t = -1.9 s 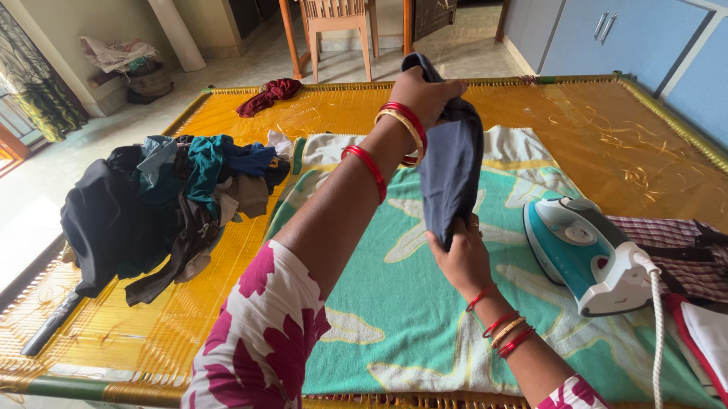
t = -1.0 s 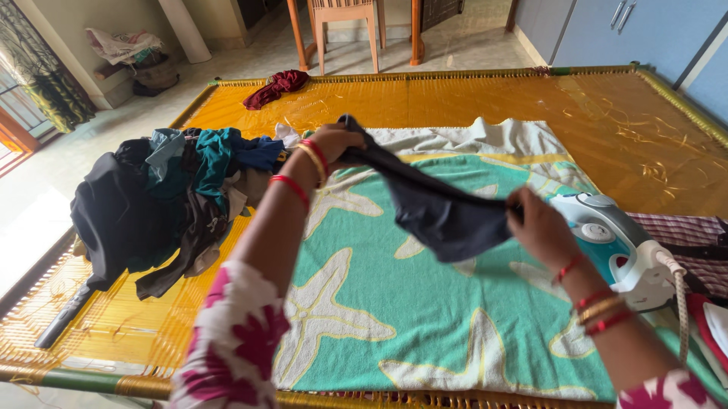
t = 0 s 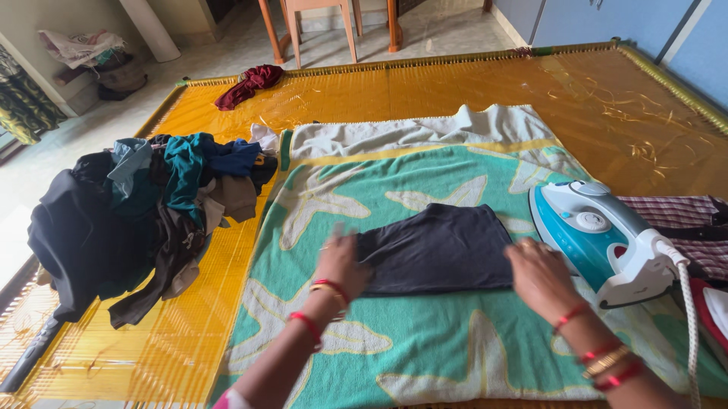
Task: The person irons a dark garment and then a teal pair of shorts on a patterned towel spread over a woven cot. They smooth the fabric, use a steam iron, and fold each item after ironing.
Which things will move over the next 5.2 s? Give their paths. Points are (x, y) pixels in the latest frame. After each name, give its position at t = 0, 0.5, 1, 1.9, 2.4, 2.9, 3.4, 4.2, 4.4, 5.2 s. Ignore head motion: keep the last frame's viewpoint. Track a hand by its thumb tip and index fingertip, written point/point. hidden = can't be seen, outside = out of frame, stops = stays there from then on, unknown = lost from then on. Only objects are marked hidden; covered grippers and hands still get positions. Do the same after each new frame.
dark navy shorts: (435, 252) (426, 248) (399, 237) stops
teal and white steam iron: (597, 241) (597, 241) (597, 241) (534, 221) (443, 230) (444, 255) (483, 235) (544, 265) (516, 232) (558, 248)
left hand: (363, 269)/(353, 235) (412, 272)/(383, 234) (405, 272)/(395, 243) (362, 237)/(364, 232) (357, 225)/(353, 228) (340, 221)/(339, 219) (415, 265)/(389, 233) (422, 273)/(391, 229) (417, 270)/(401, 229) (423, 272)/(401, 232)
right hand: (521, 261)/(512, 256) (437, 245)/(456, 213) (458, 244)/(483, 217) (555, 207)/(557, 181) (454, 209)/(444, 200) (462, 236)/(447, 227) (502, 214)/(495, 195) (559, 247)/(559, 222) (529, 212)/(538, 203) (572, 226)/(588, 216)

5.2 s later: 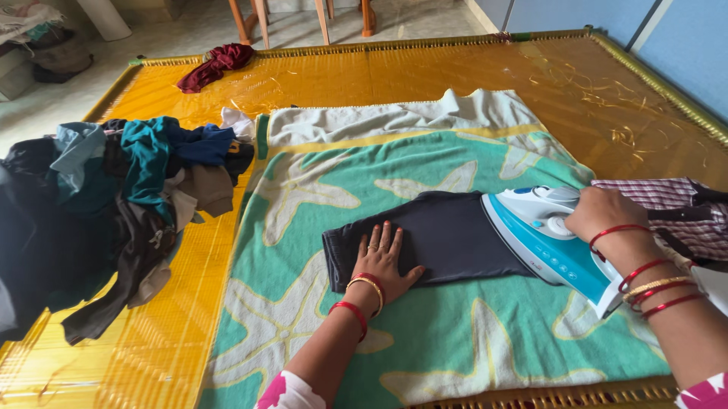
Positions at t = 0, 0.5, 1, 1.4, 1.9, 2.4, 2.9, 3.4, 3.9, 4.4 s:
teal and white steam iron: (557, 241) (544, 203) (442, 240) (392, 231) (400, 258) (466, 286) (450, 227) (491, 243) (512, 217) (559, 222)
left hand: (422, 269)/(397, 227) (417, 266)/(393, 224) (311, 208)/(299, 183) (316, 215)/(311, 189) (331, 218)/(329, 193) (350, 230)/(349, 206) (414, 254)/(378, 214) (416, 259)/(380, 218) (414, 258)/(380, 217) (400, 249)/(374, 217)
right hand: (571, 218)/(585, 208) (555, 179)/(563, 169) (461, 217)/(463, 203) (394, 212)/(402, 202) (403, 238)/(414, 229) (477, 260)/(478, 242) (461, 204)/(466, 196) (505, 221)/(510, 212) (526, 195)/(537, 183) (572, 200)/(585, 191)

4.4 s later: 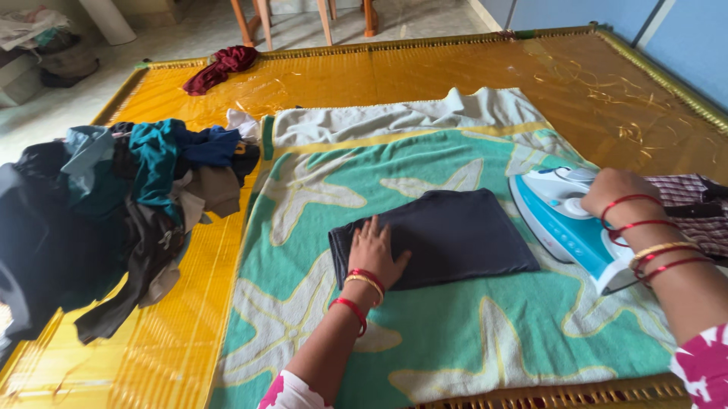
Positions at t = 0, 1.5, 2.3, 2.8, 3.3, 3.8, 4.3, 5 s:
dark navy shorts: (438, 239) (475, 239) (475, 239) (473, 236) (467, 236) (481, 241) stops
teal and white steam iron: (574, 223) (605, 230) (605, 230) (605, 230) (605, 230) (605, 230) (595, 233) (468, 252)
left hand: (411, 252)/(384, 219) (414, 215)/(379, 179) (440, 244)/(423, 220) (454, 271)/(413, 215) (450, 267)/(418, 222) (459, 264)/(427, 211) (468, 254)/(437, 209) (361, 221)/(346, 200)
right hand: (587, 200)/(602, 191) (441, 253)/(430, 244) (461, 239)/(461, 216) (462, 244)/(469, 225) (463, 248)/(469, 228) (548, 192)/(548, 182) (590, 205)/(615, 191) (453, 215)/(479, 197)

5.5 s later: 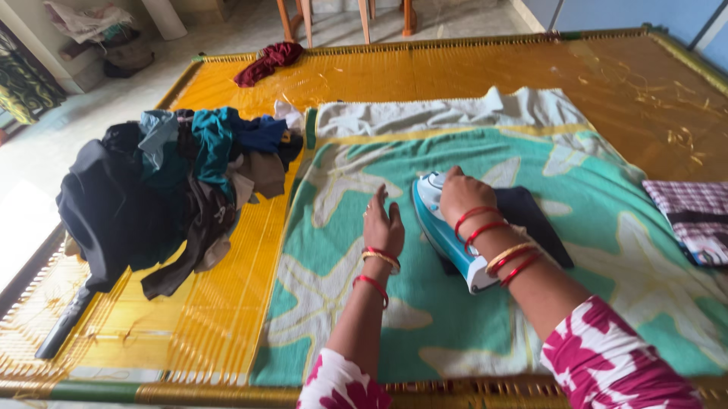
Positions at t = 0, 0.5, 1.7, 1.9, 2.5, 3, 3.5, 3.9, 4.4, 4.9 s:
dark navy shorts: (518, 222) (518, 222) (518, 222) (518, 222) (521, 221) (500, 214) (475, 224) (473, 229) (461, 235) (461, 235)
teal and white steam iron: (457, 227) (522, 247) (603, 230) (619, 225) (636, 223) (636, 223) (636, 223) (636, 223) (636, 223) (614, 221)
left hand: (393, 206)/(382, 186) (413, 211)/(400, 191) (482, 260)/(468, 226) (482, 259)/(468, 225) (480, 258)/(466, 225) (503, 272)/(495, 234) (422, 240)/(420, 215) (460, 232)/(461, 207) (487, 209)/(474, 187) (502, 279)/(480, 225)
right hand: (455, 185)/(460, 180) (521, 214)/(546, 196) (609, 193)/(635, 181) (632, 188)/(654, 181) (520, 221)/(548, 216) (514, 201)/(528, 189) (455, 244)/(455, 242) (477, 245)/(485, 213) (484, 283)/(489, 243) (609, 173)/(641, 156)

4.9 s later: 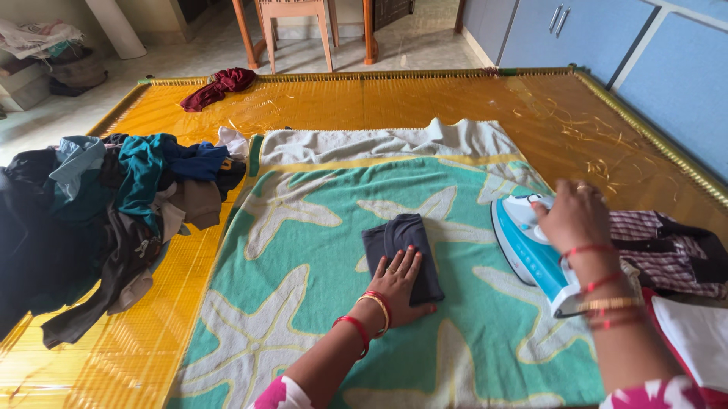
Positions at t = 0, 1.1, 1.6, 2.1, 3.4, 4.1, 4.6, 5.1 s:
dark navy shorts: (403, 257) (403, 257) (403, 257) (403, 257) (418, 254) (428, 268) (398, 274) (398, 274)
teal and white steam iron: (541, 250) (422, 249) (447, 306) (439, 241) (535, 277) (533, 273) (532, 271) (437, 255)
left hand: (436, 308)/(417, 253) (360, 247)/(353, 221) (359, 256)/(353, 226) (399, 285)/(403, 273) (416, 272)/(420, 253) (380, 249)/(384, 250) (357, 264)/(347, 236) (337, 251)/(334, 229)
right hand: (533, 204)/(561, 189) (401, 208)/(427, 202) (428, 280)/(452, 256) (431, 212)/(455, 198) (534, 244)/(559, 228) (532, 243)/(557, 228) (530, 244)/(551, 232) (437, 233)/(454, 211)

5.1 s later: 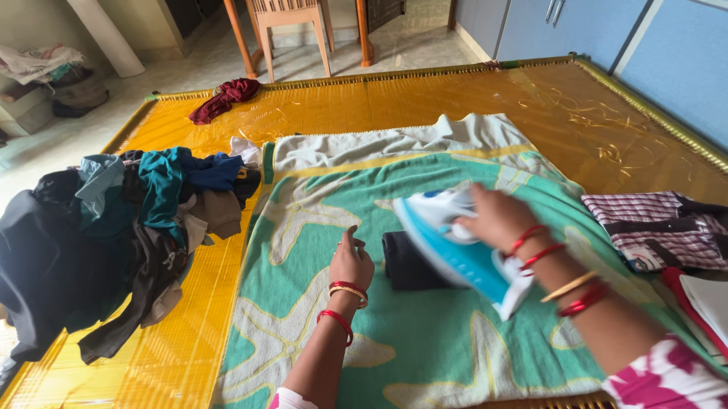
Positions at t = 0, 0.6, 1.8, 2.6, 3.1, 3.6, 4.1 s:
teal and white steam iron: (461, 244) (431, 271) (489, 260) (521, 261) (488, 241) (467, 238) (526, 265)
left hand: (359, 250)/(354, 228) (347, 242)/(343, 222) (430, 274)/(406, 235) (429, 275)/(404, 236) (419, 264)/(395, 233) (404, 266)/(388, 235) (403, 265)/(386, 236)
right hand: (460, 223)/(475, 200) (432, 246)/(429, 229) (505, 221)/(509, 217) (537, 222)/(540, 218) (501, 211)/(509, 192) (485, 198)/(486, 196) (544, 220)/(543, 212)

